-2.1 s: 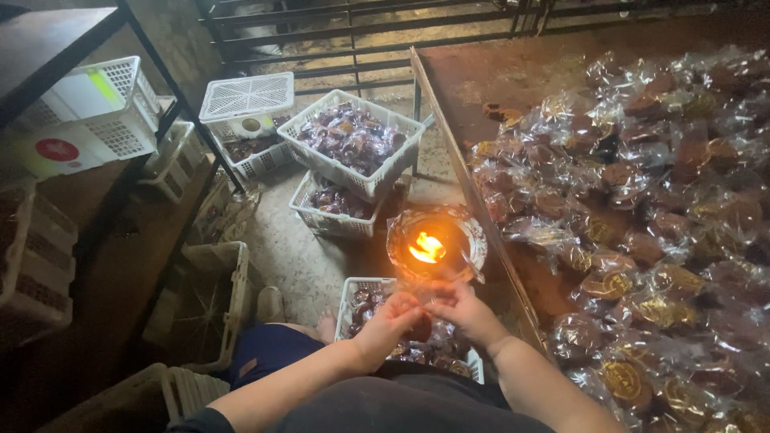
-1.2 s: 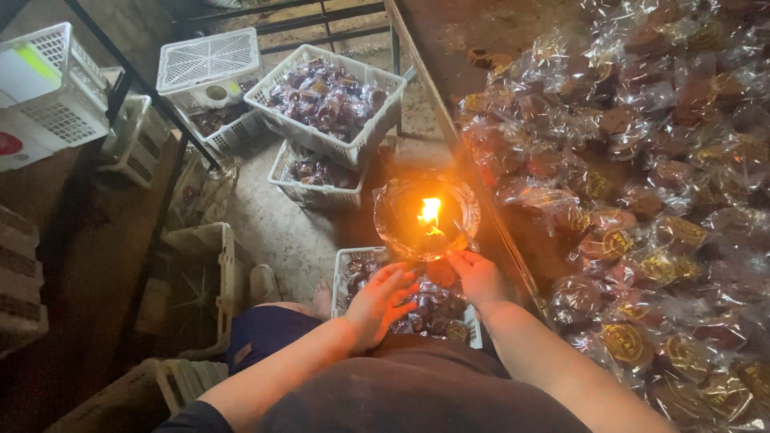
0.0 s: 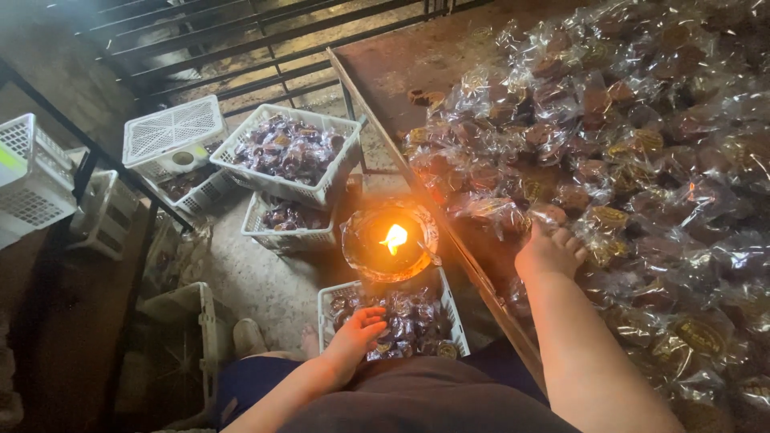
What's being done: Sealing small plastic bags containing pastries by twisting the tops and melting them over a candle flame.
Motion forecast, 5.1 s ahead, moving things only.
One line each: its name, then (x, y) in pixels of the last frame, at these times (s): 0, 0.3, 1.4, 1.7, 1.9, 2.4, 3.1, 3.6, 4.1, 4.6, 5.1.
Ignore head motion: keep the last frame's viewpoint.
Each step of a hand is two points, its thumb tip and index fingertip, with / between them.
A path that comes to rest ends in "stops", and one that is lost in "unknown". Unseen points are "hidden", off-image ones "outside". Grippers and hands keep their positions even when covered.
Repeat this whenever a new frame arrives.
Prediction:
round brown pastry in clear bag: (547, 225) (484, 232) (386, 307) (388, 308) (395, 325) (392, 319) (396, 314) (399, 316) (385, 321) hidden hidden
round brown pastry in clear bag: (605, 247) (605, 247) (605, 247) (605, 247) (605, 247) (605, 247) (605, 247) (605, 247) (605, 247) (584, 233) (563, 220)
left hand: (384, 324)/(385, 313) (391, 324)/(391, 302) (381, 312)/(374, 290) (385, 322)/(380, 299) (384, 309)/(387, 311) (381, 302)/(371, 282) (395, 321)/(389, 308) (385, 321)/(386, 318) (382, 340)/(368, 307) (388, 335)/(389, 323) (382, 332)/(385, 322)
right hand: (535, 255)/(535, 219) (473, 224)/(473, 224) (417, 273)/(415, 274) (394, 297)/(389, 297) (394, 296)/(397, 306) (390, 302)/(389, 302) (391, 295)/(397, 308) (397, 285)/(395, 284) (444, 248)/(447, 236) (499, 251)/(524, 224) (567, 207)/(585, 202)

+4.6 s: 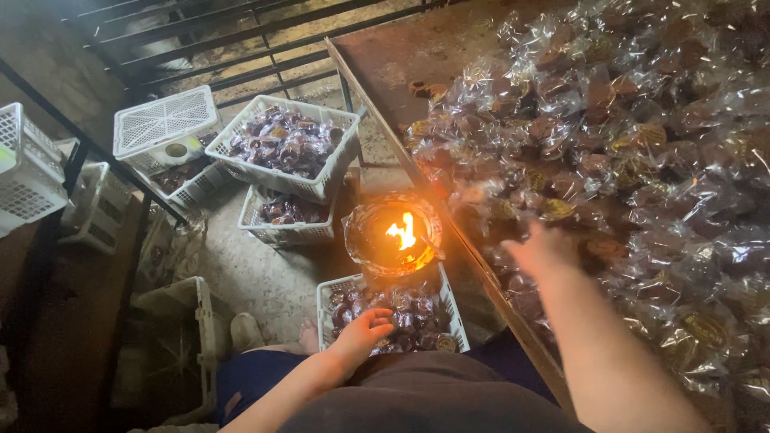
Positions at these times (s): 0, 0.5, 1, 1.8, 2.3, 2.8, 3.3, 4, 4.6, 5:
round brown pastry in clear bag: (582, 228) (564, 213) (402, 307) (402, 322) (402, 307) (406, 289) (399, 313) hidden hidden hidden
round brown pastry in clear bag: hidden hidden hidden hidden hidden hidden hidden hidden (389, 305) (399, 293)
left hand: (390, 326)/(391, 315) (384, 324)/(387, 314) (396, 315)/(396, 291) (387, 295)/(391, 299) (370, 280)/(368, 276) (389, 301)/(382, 288) (387, 317)/(395, 296) (383, 310)/(377, 297) (402, 333)/(391, 291) (392, 306)/(388, 296)
right hand: (502, 243)/(527, 216) (571, 199)/(588, 194) (405, 284)/(394, 285) (394, 292)/(394, 302) (398, 296)/(393, 292) (414, 272)/(413, 268) (401, 302)/(405, 292) (500, 225)/(494, 199) (386, 316)/(389, 280) (391, 315)/(392, 272)

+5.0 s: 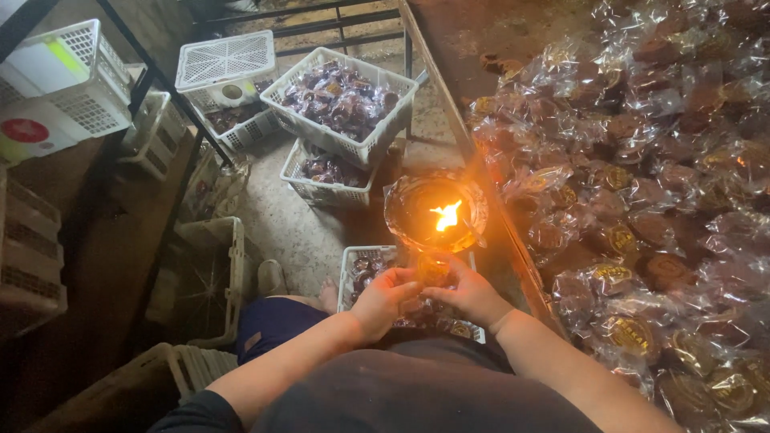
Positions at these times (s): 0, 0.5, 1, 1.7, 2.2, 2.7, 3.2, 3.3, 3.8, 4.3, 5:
round brown pastry in clear bag: (433, 272) (428, 272) (443, 272) (426, 296) (457, 260) (429, 289) hidden hidden hidden hidden hidden
round brown pastry in clear bag: (547, 235) (547, 235) (547, 235) (547, 235) (547, 235) (547, 235) (547, 235) (537, 234) (488, 232) (436, 301) (455, 264)
left hand: (423, 284)/(420, 272) (419, 295)/(425, 286) (411, 267)/(408, 255) (421, 268)/(421, 268) (393, 260)/(397, 262) (424, 296)/(423, 279) (414, 296)/(403, 276) (412, 294)/(401, 278) (423, 285)/(427, 281) (430, 280)/(430, 280) (407, 266)/(406, 261)
right hand: (422, 292)/(429, 250) (421, 295)/(427, 255) (424, 275)/(429, 263) (427, 277)/(420, 270) (460, 244)/(467, 246) (430, 271)/(436, 287) (469, 236)/(481, 224) (506, 227)/(524, 206) (488, 232)/(489, 211) (430, 274)/(432, 263) (457, 243)/(463, 247)

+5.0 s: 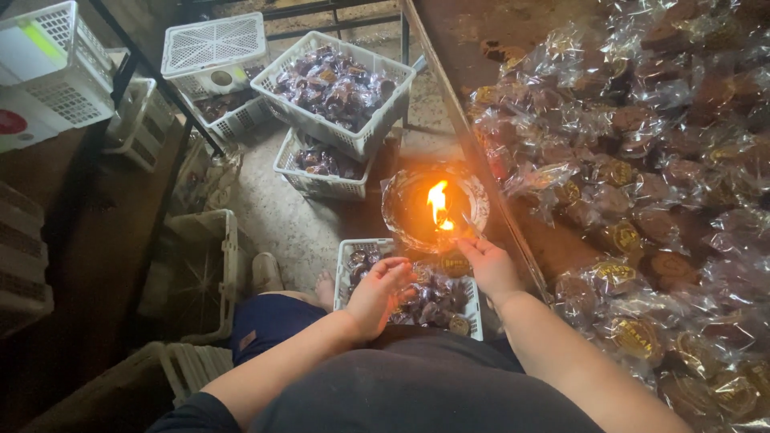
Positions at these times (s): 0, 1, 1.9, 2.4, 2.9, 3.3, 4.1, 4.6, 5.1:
round brown pastry in clear bag: (622, 238) (622, 238) (431, 296) (414, 303) (445, 272) (444, 266) (423, 304) hidden hidden
left hand: (405, 265)/(403, 260) (423, 303)/(429, 276) (432, 289)/(430, 269) (409, 267)/(410, 261) (408, 270)/(410, 259) (411, 271)/(414, 264) (410, 304)/(419, 281) (347, 297)/(350, 283) (290, 314)/(284, 307)
right hand: (456, 241)/(461, 245) (534, 213)/(541, 198) (431, 263)/(434, 263) (420, 285)/(414, 285) (446, 252)/(450, 257) (448, 242)/(445, 249) (424, 296)/(425, 287) (475, 273)/(476, 260) (603, 266)/(615, 235)

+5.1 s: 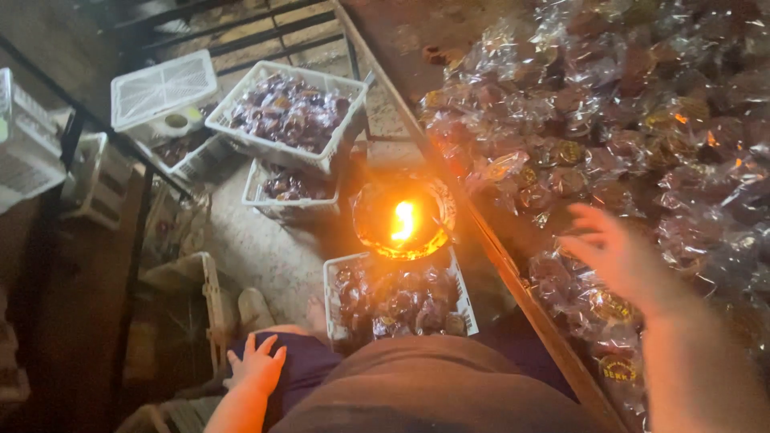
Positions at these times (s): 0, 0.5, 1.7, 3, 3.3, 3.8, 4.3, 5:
round brown pastry in clear bag: hidden hidden hidden (413, 294) (406, 301) (428, 260) (404, 299) hidden
left hand: (282, 345)/(275, 339) (283, 340)/(272, 339) (282, 342)/(274, 336) (408, 273)/(404, 274) (392, 264)/(388, 270) (378, 270)/(380, 267) (413, 305)/(402, 290) (400, 295)/(399, 284)
right hand: (565, 241)/(571, 209) (652, 342)/(696, 296) (579, 232)/(590, 212) (408, 263)/(407, 264) (394, 288)/(395, 278) (422, 243)/(429, 248) (411, 292)/(416, 281) (517, 197)/(517, 193)

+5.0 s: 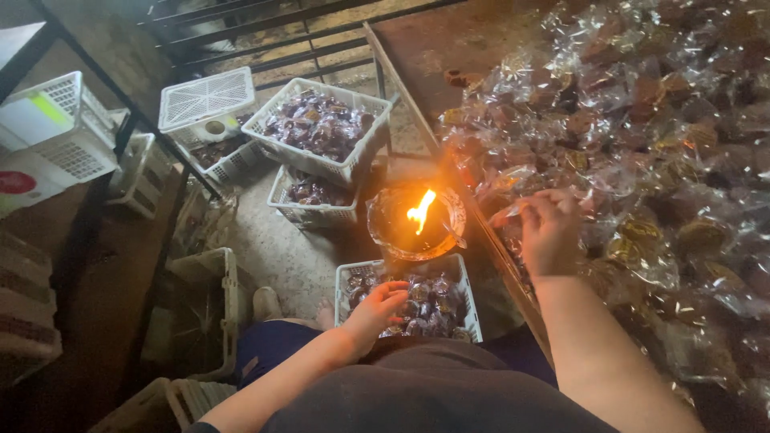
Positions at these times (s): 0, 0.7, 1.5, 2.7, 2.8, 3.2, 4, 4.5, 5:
round brown pastry in clear bag: (520, 220) (415, 303) (434, 274) hidden hidden hidden hidden hidden hidden
round brown pastry in clear bag: hidden (522, 245) (522, 245) (515, 234) (492, 225) (404, 289) (415, 295) (402, 298) (419, 296)
left hand: (406, 294)/(406, 285) (405, 285)/(409, 279) (400, 280)/(399, 270) (410, 302)/(406, 283) (411, 298)/(409, 283) (413, 300)/(407, 284) (418, 289)/(417, 278) (393, 270)/(395, 275) (407, 279)/(407, 270)
right hand: (524, 209)/(524, 205) (420, 274)/(415, 279) (428, 255)/(439, 259) (511, 236)/(505, 232) (498, 230)/(491, 226) (440, 264)/(444, 247) (419, 273)/(417, 275) (405, 294)/(405, 292) (420, 276)/(417, 279)

